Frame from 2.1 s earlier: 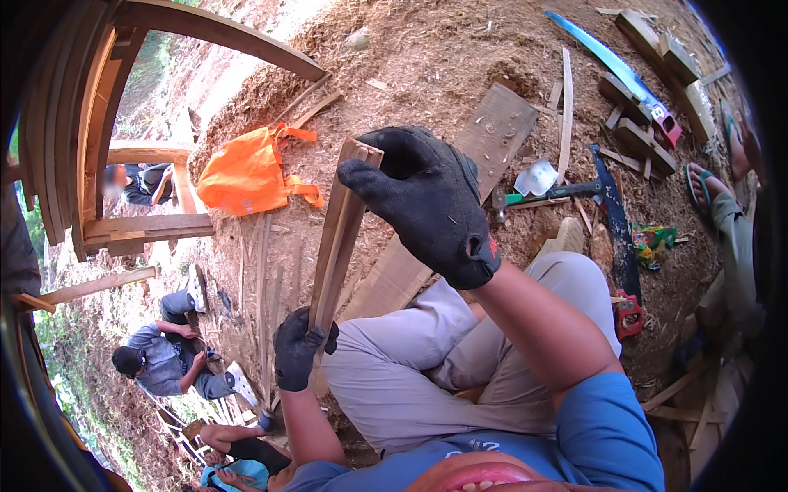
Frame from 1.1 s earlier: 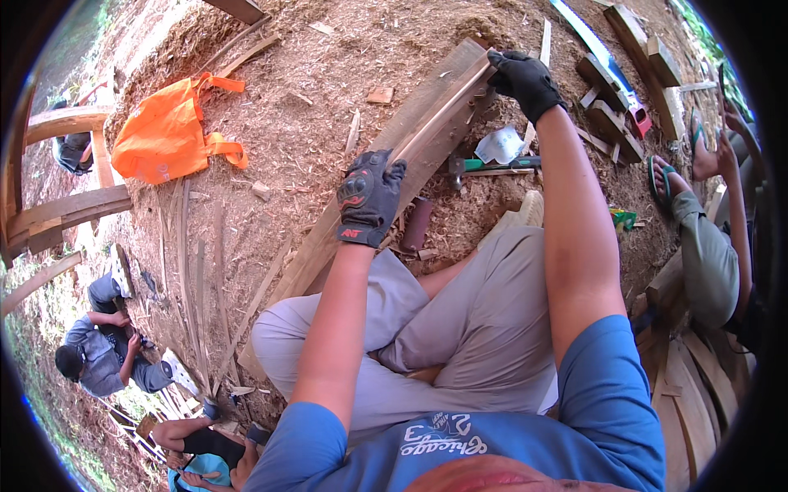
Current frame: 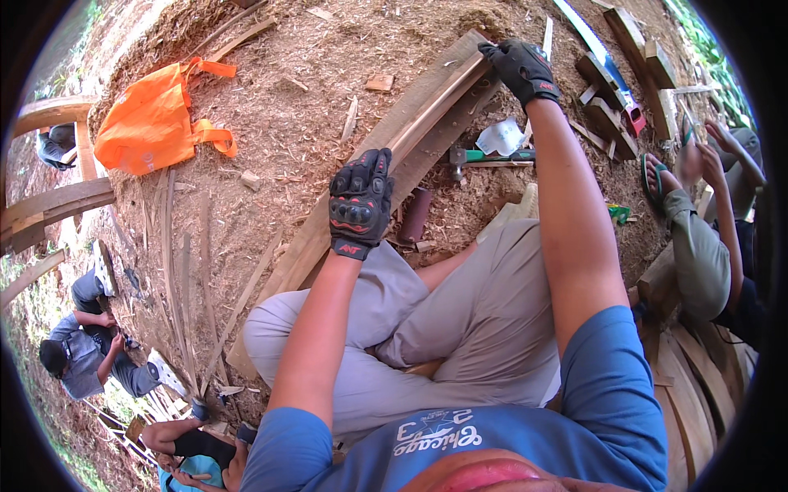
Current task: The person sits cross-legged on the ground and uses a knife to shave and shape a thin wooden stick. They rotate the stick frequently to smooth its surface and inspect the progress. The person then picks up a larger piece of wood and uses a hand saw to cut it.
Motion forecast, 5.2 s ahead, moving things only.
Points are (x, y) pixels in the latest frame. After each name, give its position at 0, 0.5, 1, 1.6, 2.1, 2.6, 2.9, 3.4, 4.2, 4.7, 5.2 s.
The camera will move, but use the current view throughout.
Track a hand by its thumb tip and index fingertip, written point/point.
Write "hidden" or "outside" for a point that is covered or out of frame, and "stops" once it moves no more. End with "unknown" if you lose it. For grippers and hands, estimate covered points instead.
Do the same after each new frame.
red-handled hand saw with dark blade: (640, 236) (640, 236) (640, 236) (578, 228) (587, 328) (533, 402) (511, 472) (311, 306) (321, 297) (320, 289) (402, 196)
left hand: (389, 181)/(386, 152) (383, 181)/(383, 152) (384, 180)/(386, 152) (384, 177)/(380, 148) (393, 171)/(384, 142) (394, 169)/(383, 148) (390, 170)/(378, 150) (386, 172)/(374, 155) stops
right hand: (480, 47)/(498, 56) (476, 46)/(500, 33) (597, 198)/(603, 189) (567, 288)/(574, 274) (616, 313)/(624, 303) (637, 301)/(640, 262) (654, 338)/(660, 288) (426, 210)/(426, 173) (432, 210)/(430, 175) (437, 210)/(434, 174) (427, 220)/(422, 185)

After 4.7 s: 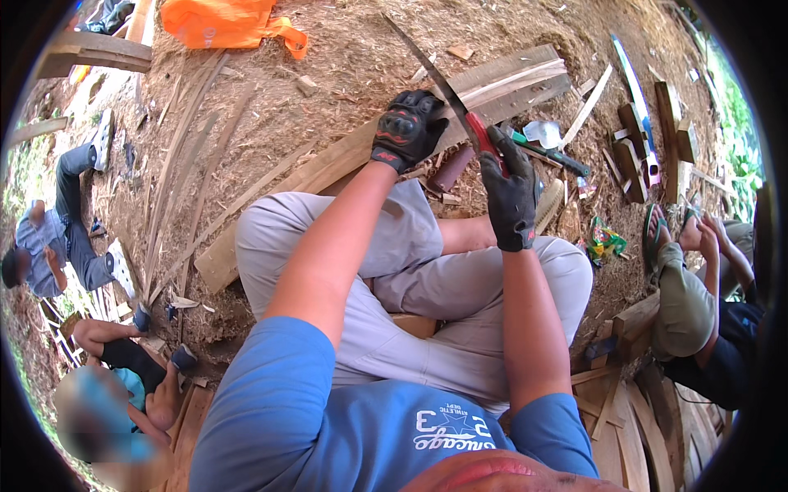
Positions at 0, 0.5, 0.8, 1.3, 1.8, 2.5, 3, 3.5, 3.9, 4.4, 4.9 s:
narrow wooden piece: (490, 92) (489, 86) (488, 87) (489, 89) (489, 90) (488, 89) (484, 89) (483, 90) (486, 91) (478, 82) (470, 76)
red-handled hand saw with dark blade: (453, 101) (453, 108) (454, 110) (453, 105) (455, 111) (456, 112) (456, 106) (458, 111) (466, 118) (458, 114) (458, 104)
left hand: (442, 121)/(437, 106) (430, 125)/(430, 106) (429, 126)/(431, 108) (435, 124)/(438, 106) (438, 123)/(440, 108) (428, 122)/(435, 112) (431, 125)/(432, 107) (436, 122)/(438, 105) (439, 123)/(441, 106) (427, 113)/(429, 98) (427, 103)/(416, 87)
right hand: (484, 159)/(490, 131) (473, 163)/(480, 133) (472, 161)/(479, 132) (476, 160)/(481, 133) (482, 168)/(486, 142) (476, 175)/(482, 142) (476, 177)/(483, 143) (483, 172)/(488, 144) (491, 182)/(497, 152) (479, 174)/(485, 143) (491, 166)/(494, 140)

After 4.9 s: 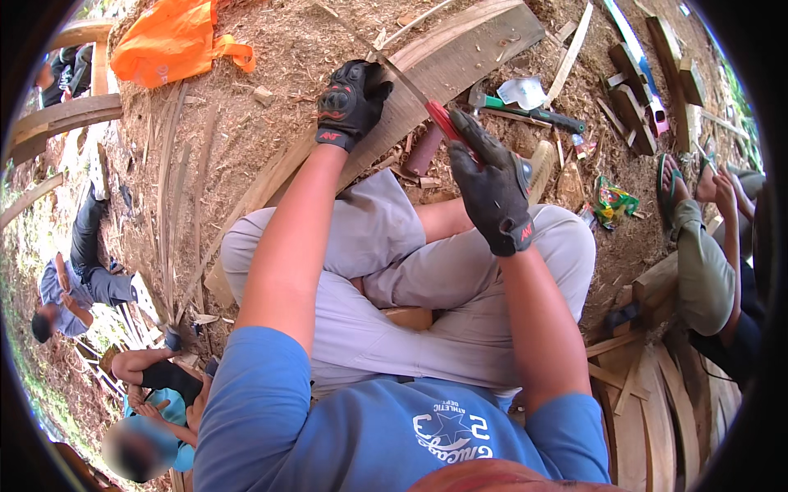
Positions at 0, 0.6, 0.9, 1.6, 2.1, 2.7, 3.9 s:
red-handled hand saw with dark blade: (406, 82) (420, 97) (393, 81) (431, 108) (397, 77) (393, 70) (389, 64)
right hand: (456, 146)/(455, 114) (480, 172)/(480, 136) (443, 138)/(439, 105) (497, 188)/(496, 149) (449, 129)/(445, 98) (442, 123)/(440, 94) (440, 109)/(438, 80)

